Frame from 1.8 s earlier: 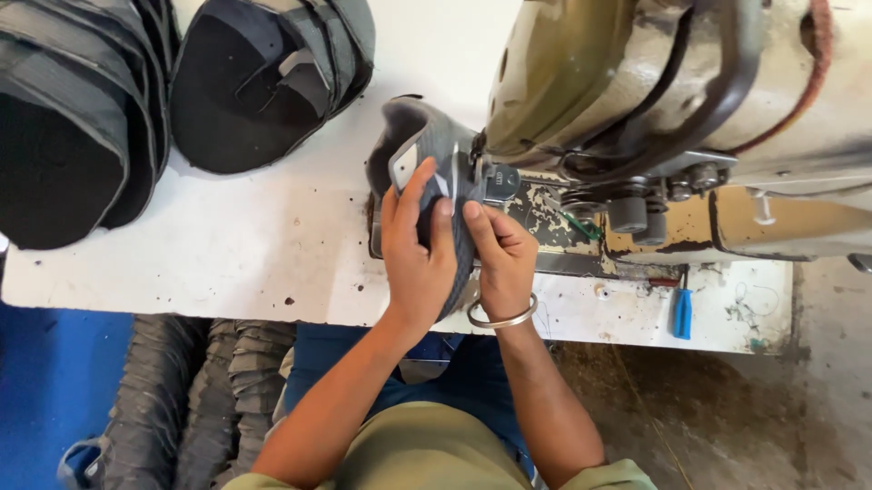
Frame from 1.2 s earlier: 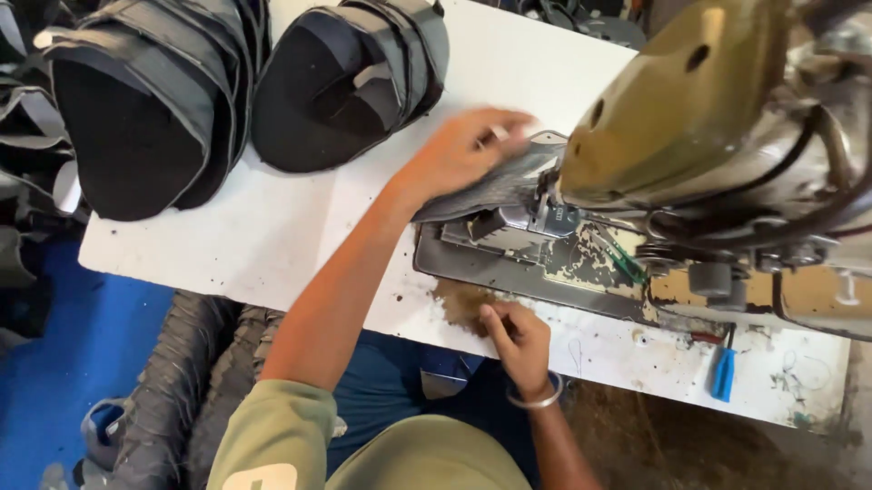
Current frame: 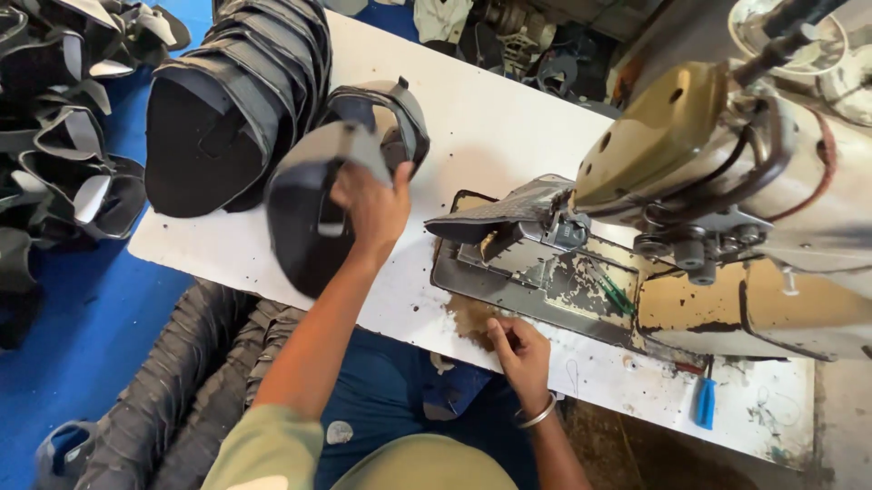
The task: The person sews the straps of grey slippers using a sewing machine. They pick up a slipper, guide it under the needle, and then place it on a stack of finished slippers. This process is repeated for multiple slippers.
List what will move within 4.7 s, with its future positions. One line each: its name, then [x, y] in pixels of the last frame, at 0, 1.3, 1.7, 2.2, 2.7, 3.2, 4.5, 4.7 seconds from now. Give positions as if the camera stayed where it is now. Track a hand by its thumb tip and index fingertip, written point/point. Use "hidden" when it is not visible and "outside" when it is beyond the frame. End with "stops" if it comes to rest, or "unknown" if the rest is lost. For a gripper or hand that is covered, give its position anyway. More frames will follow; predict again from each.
grey slipper upper: [320, 204] [440, 333] [465, 281] [514, 208] [536, 231] [536, 224] [531, 248] [536, 240]
left hand: [403, 176]/[367, 166] [453, 406]/[444, 357] [516, 369]/[529, 329] [538, 273]/[530, 222] [537, 239]/[542, 207] [541, 249]/[548, 210] [524, 252]/[532, 216] [528, 243]/[534, 207]
right hand: [493, 323]/[494, 329] [474, 376]/[463, 362] [516, 333]/[514, 317] [555, 266]/[569, 265] unknown

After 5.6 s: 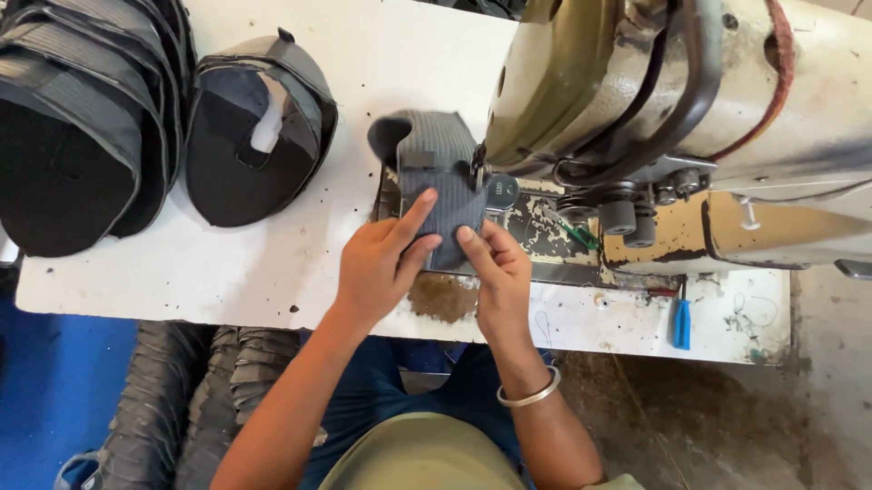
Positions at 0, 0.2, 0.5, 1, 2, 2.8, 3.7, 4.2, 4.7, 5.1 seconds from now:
grey slipper upper: [253, 140] [253, 140] [253, 140] [253, 140] [257, 140] [254, 251] [293, 267] [95, 262] [141, 220] [116, 252]
grey slipper upper: hidden hidden hidden hidden hidden [284, 150] [307, 199] [23, 176] [70, 155] hidden
stack of nested grey slipper uppers: [102, 79] [102, 79] [102, 79] [102, 79] [102, 79] [102, 79] [102, 79] [102, 79] [144, 106] [132, 129]
left hand: [438, 245]/[431, 196] [445, 222]/[432, 166] [457, 187]/[441, 129] [453, 205]/[430, 164] [345, 142]/[307, 95] [324, 223]/[293, 198] [360, 244]/[328, 215] [161, 218]/[100, 204] [140, 164]/[127, 182] outside
right hand: [467, 234]/[456, 223] [473, 228]/[459, 216] [470, 247]/[458, 226] [480, 228]/[461, 216] [447, 297]/[454, 300] [442, 287]/[448, 286] [411, 289]/[422, 288] [410, 285]/[422, 282] [408, 286]/[422, 285] [395, 296]/[411, 296]

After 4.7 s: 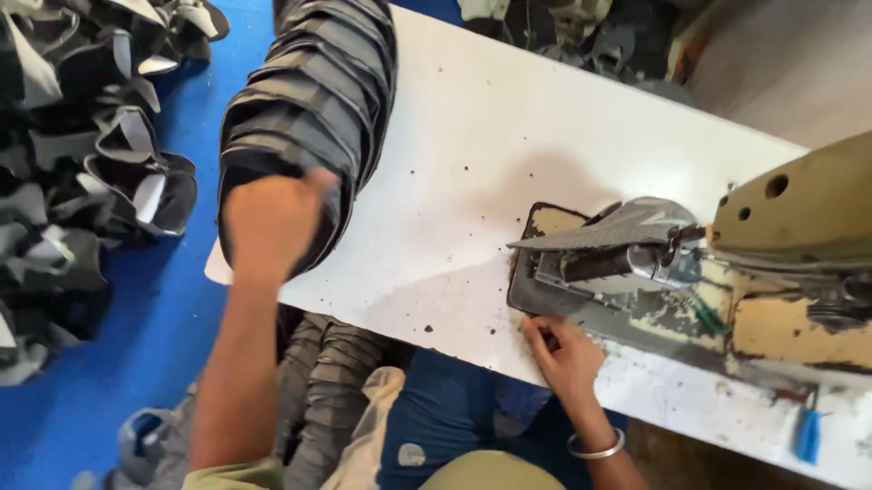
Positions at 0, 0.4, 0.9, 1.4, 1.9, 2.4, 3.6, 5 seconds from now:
grey slipper upper: [279, 211] [249, 236] [249, 236] [311, 238] [293, 286] [485, 338] [517, 305] [587, 259]
grey slipper upper: [289, 150] hidden hidden hidden [374, 272] stops
stack of nested grey slipper uppers: [316, 109] [288, 125] [363, 151] [413, 170] stops
left hand: [320, 165]/[294, 177] outside [375, 64]/[348, 17] [389, 245]/[345, 226] [383, 262]/[360, 257] [515, 436]/[517, 419] [607, 410]/[612, 382] [632, 330]/[643, 289]
right hand: [525, 323]/[535, 324] [513, 332]/[527, 334] [520, 324]/[532, 330] [522, 322]/[533, 323] [529, 329]/[537, 330] [527, 440]/[537, 417] [599, 370]/[595, 353] unknown

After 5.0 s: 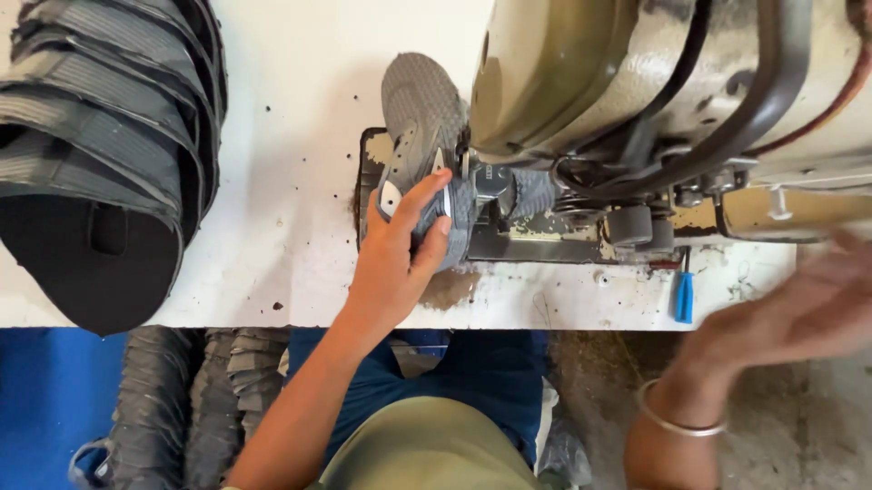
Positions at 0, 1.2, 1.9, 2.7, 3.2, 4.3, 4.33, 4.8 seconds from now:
grey slipper upper: [425, 157] [436, 184] [434, 185] [434, 155] [419, 153] [421, 116] [424, 111] [442, 109]
left hand: [445, 226]/[441, 175] [441, 245]/[437, 197] [431, 191]/[425, 143] [427, 221]/[412, 166] [436, 182]/[416, 115] [433, 136]/[419, 83] [432, 127]/[424, 74] [440, 81]/[440, 31]

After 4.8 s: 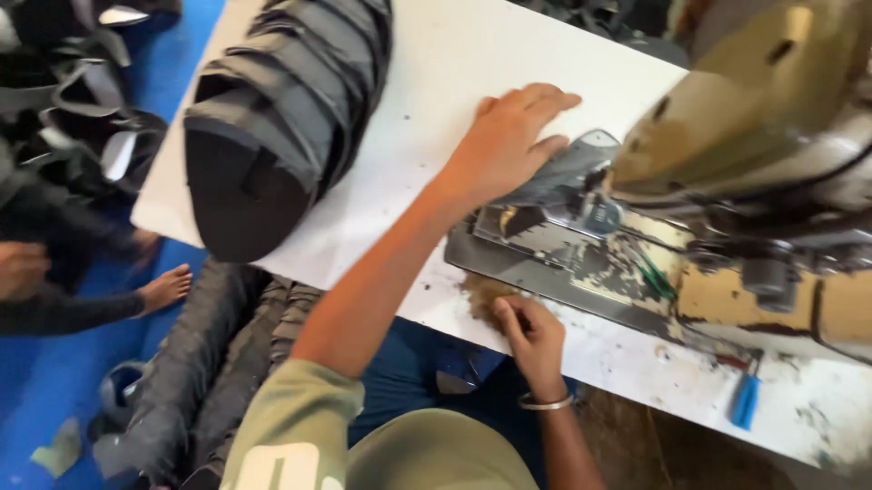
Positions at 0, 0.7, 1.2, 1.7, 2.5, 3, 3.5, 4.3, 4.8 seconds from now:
grey slipper upper: [561, 170] [539, 178] [539, 178] [539, 178] [539, 178] [539, 178] [539, 178] [643, 249] [686, 15]
grey slipper upper: [248, 184] [231, 225] [415, 322] [457, 314] [468, 266] [547, 199] [566, 227] [550, 213] [582, 198]
left hand: [563, 147]/[576, 107] [329, 183]/[272, 162] [415, 379]/[436, 357] [425, 336]/[395, 292] [514, 352]/[520, 316] [558, 266]/[549, 209] [545, 228]/[556, 191] [561, 242]/[569, 197] [572, 245]/[587, 201]
right hand: [499, 306]/[502, 304] [496, 304]/[501, 305] [496, 326]/[515, 294] [473, 337]/[470, 322] [524, 319]/[520, 301] [575, 248]/[595, 248] unknown

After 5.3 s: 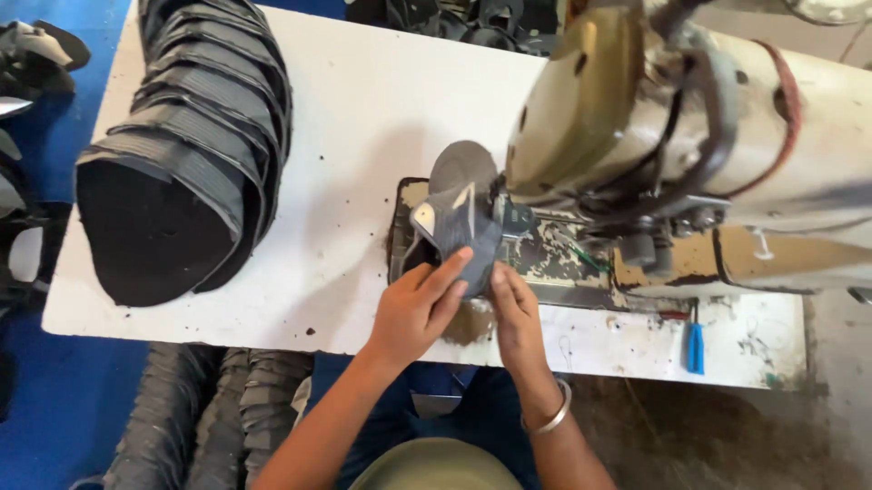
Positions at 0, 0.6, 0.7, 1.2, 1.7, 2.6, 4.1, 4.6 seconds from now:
grey slipper upper: [461, 220] [453, 237] [458, 235] [451, 205] [449, 215] [449, 230] [434, 191] [434, 191]
grey slipper upper: [157, 225] [157, 225] [157, 225] [157, 225] [157, 225] [157, 225] [106, 261] [340, 351]
left hand: [464, 290]/[465, 255] [445, 245]/[448, 211] [446, 235]/[449, 201] [438, 243]/[433, 205] [452, 261]/[457, 219] [457, 250]/[439, 216] [188, 289]/[175, 286] [338, 402]/[317, 388]
right hand: [504, 275]/[483, 263] [473, 277]/[467, 243] [473, 278]/[468, 246] [451, 282]/[443, 265] [469, 263]/[462, 243] [476, 260]/[464, 246] [459, 307]/[460, 311] [386, 393]/[394, 364]

